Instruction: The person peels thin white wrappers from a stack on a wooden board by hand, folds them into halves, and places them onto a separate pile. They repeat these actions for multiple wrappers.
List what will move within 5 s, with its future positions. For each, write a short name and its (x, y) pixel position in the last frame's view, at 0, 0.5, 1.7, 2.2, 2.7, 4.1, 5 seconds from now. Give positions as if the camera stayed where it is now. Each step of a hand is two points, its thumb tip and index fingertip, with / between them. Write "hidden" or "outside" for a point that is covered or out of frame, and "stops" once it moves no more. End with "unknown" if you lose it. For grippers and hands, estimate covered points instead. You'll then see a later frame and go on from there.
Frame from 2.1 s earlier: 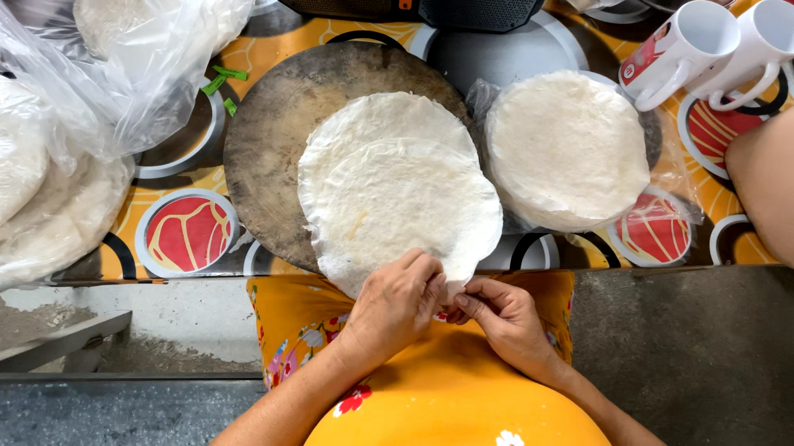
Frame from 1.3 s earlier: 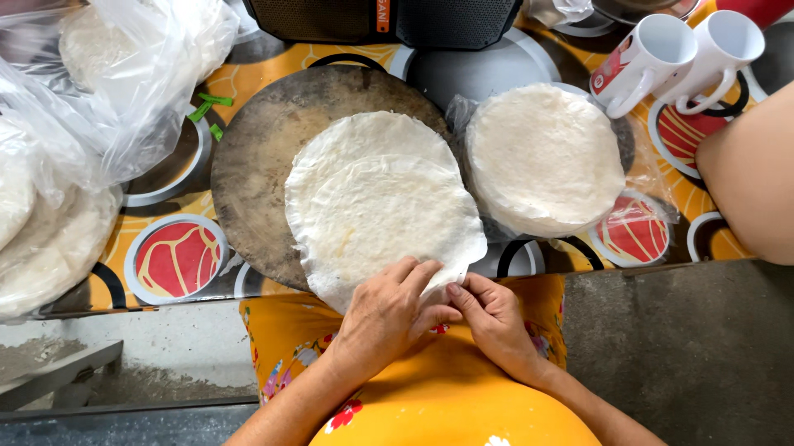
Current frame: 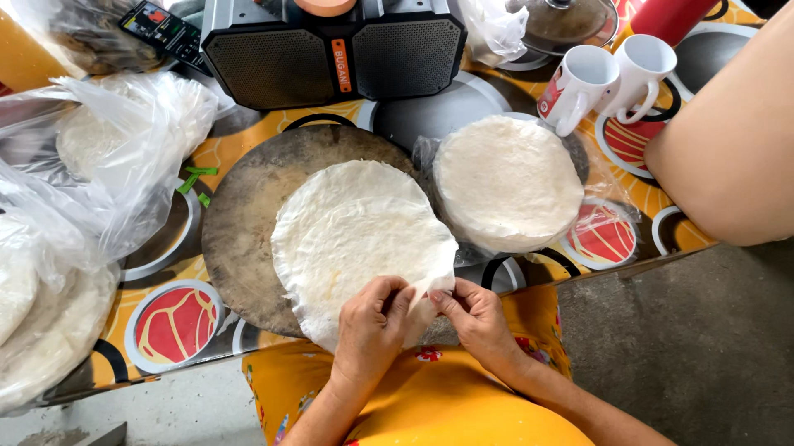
thin white round wrapper: (370, 270) (366, 272) (367, 265) (368, 263) (373, 260) (367, 262) (380, 284)
thin white round wrapper: hidden (434, 277) (422, 292) (421, 290) (412, 285) (408, 295) (399, 293)
left hand: (414, 292)/(405, 285) (414, 274)/(408, 273) (409, 267)/(406, 269) (410, 270)/(405, 268) (393, 254)/(395, 263) (399, 272)/(400, 270) (387, 268)/(384, 261)
right hand: (437, 295)/(425, 291) (434, 294)/(423, 288) (431, 262)/(430, 262) (425, 259)/(418, 256) (425, 257)/(423, 259) (411, 266)/(407, 252) (430, 244)/(422, 248)

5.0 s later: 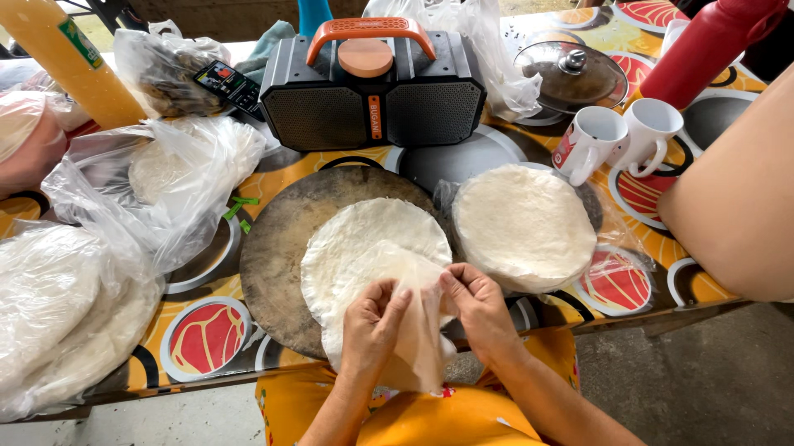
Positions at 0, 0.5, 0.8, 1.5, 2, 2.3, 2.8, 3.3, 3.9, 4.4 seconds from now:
thin white round wrapper: (399, 310) (404, 304) (408, 318) (405, 319) (399, 316) (382, 319) (384, 315) (372, 302) (322, 299) (323, 301)
thin white round wrapper: (417, 320) (421, 314) (423, 328) (416, 324) (412, 317) (389, 318) (404, 313) (394, 301) (385, 294) (384, 303)
left hand: (407, 294)/(405, 288) (398, 279)/(399, 281) (408, 291)/(411, 295) (397, 287)/(398, 287) (381, 294)/(385, 297) (349, 261)/(347, 265) (409, 273)/(394, 262) (382, 244)/(371, 253) (276, 266)/(274, 275) (299, 270)/(291, 273)
right hand: (447, 275)/(440, 279) (458, 274)/(445, 274) (433, 271)/(429, 276) (431, 285)/(426, 273) (422, 286)/(427, 261) (407, 265)/(420, 277) (423, 268)/(430, 277) (403, 295)/(414, 268) (405, 297)/(418, 267) (367, 259)/(381, 247)

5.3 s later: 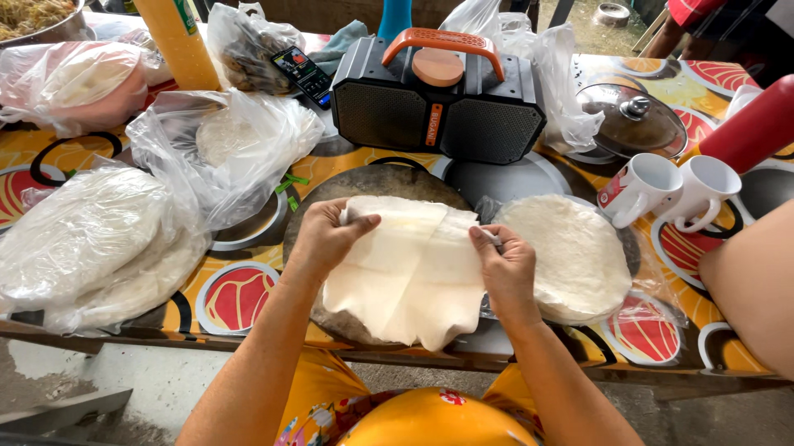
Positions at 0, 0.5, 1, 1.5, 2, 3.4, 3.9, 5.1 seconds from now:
thin white round wrapper: (378, 263) (394, 239) (380, 216) (371, 199) (354, 142) (400, 217) stops
thin white round wrapper: (440, 275) (496, 248) (559, 250) (571, 254) (665, 274) (589, 239) (598, 246) (598, 246)
left hand: (378, 217)/(372, 224) (359, 186)/(360, 186) (342, 173)/(343, 175) (346, 147)/(346, 159) (373, 139)/(356, 145) (486, 236)/(502, 239) (409, 288)/(400, 242) (370, 200)/(361, 199)
right hand: (473, 227)/(470, 235) (542, 219)/(539, 219) (626, 215)/(625, 215) (635, 220)/(635, 220) (655, 213)/(646, 217) (567, 300)/(563, 293) (526, 299)/(532, 286) (432, 187)/(438, 189)

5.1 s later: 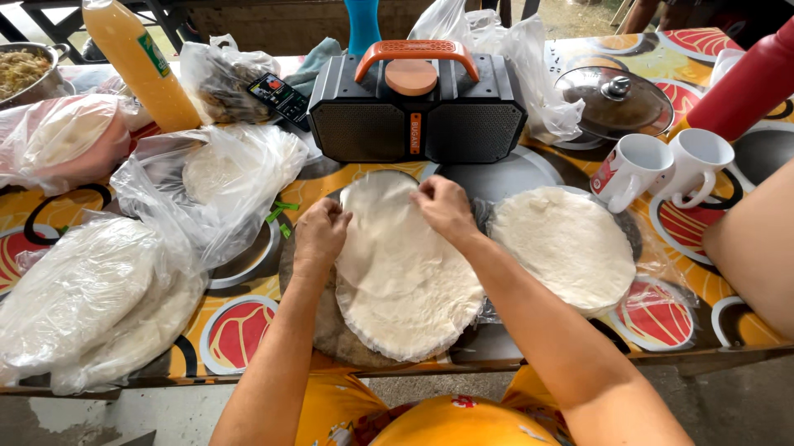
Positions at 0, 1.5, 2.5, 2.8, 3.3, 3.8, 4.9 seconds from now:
thin white round wrapper: (382, 233) (566, 240) (548, 243) (542, 247) stops
stack of white wrappers: (409, 297) (409, 297) (409, 297) (409, 297) (409, 297) (409, 297) (392, 310)
left hand: (351, 212)/(342, 212) (529, 193)/(543, 180) (499, 208)/(508, 206) (494, 215)/(496, 189) (373, 257)/(365, 234) (306, 348)/(296, 335) (362, 382)/(370, 380)
right hand: (411, 192)/(418, 193) (625, 246)/(637, 222) (598, 234)/(603, 220) (576, 243)/(594, 219) (530, 294)/(534, 279) (528, 293)/(533, 282) (437, 369)/(436, 366)

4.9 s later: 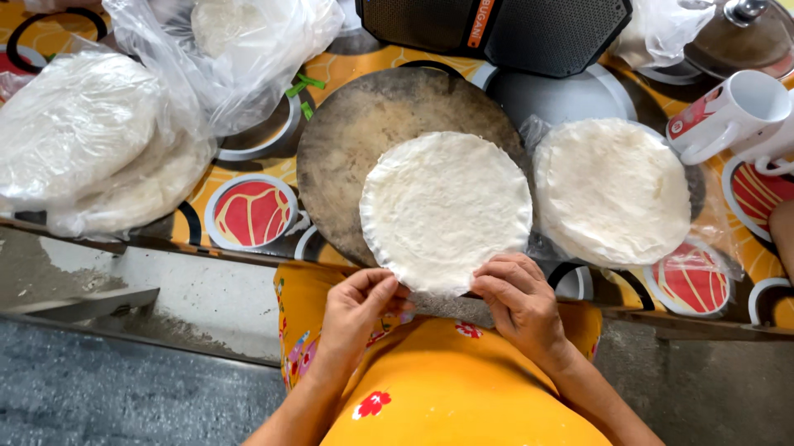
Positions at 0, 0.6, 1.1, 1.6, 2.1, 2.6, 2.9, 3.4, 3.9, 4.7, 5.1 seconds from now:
thin white round wrapper: hidden hidden hidden hidden hidden hidden hidden hidden hidden (495, 254) (504, 215)
left hand: (389, 281)/(396, 281) (397, 277)/(401, 281) (424, 275)/(412, 264) (506, 274)/(506, 256) (502, 258)/(496, 257) (515, 258)/(509, 255) (524, 253)/(513, 247) (513, 239)/(505, 241) (502, 232)/(497, 235) (504, 224)/(483, 202) (457, 200)/(456, 217)
right hand: (477, 285)/(478, 281) (517, 265)/(506, 272) (515, 275)/(501, 280) (518, 266)/(504, 265) (517, 268)/(503, 266) (525, 261)/(509, 261) (522, 259)/(511, 258) (515, 260)/(508, 258) (516, 241)/(508, 246) (503, 228)/(498, 224) (519, 220)/(514, 219)

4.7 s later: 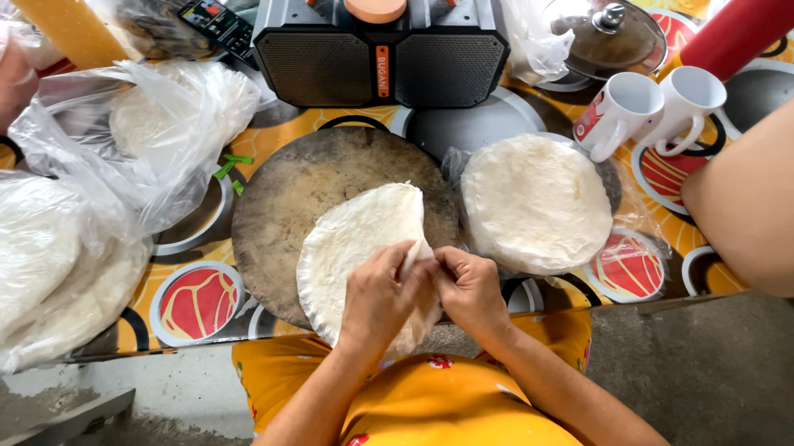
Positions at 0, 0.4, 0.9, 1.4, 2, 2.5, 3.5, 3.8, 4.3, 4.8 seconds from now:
stack of white wrappers: (365, 266) (358, 265) (369, 267) (370, 296) (364, 298) (370, 300) (361, 246) (353, 251) (354, 241) (351, 243)
thin white round wrapper: (426, 297) (427, 257) (434, 270) (431, 303) (443, 280) (437, 270) (416, 231) (366, 208) (395, 184) (430, 174)
left hand: (422, 269)/(401, 251) (376, 256)/(381, 271) (351, 271)/(365, 267) (398, 264)/(395, 241) (324, 277)/(330, 259) (338, 281)/(344, 267) (308, 225)/(301, 212) (281, 235)/(279, 229) (270, 244)/(273, 239) (267, 243)/(269, 239)
right hand: (429, 269)/(425, 266) (441, 259)/(437, 258) (452, 243)/(446, 246) (434, 271)/(434, 253) (471, 239)/(468, 241) (448, 231)/(441, 224) (326, 215)/(347, 207) (342, 177)/(361, 173) (408, 126)/(426, 136) (468, 119)/(479, 132)

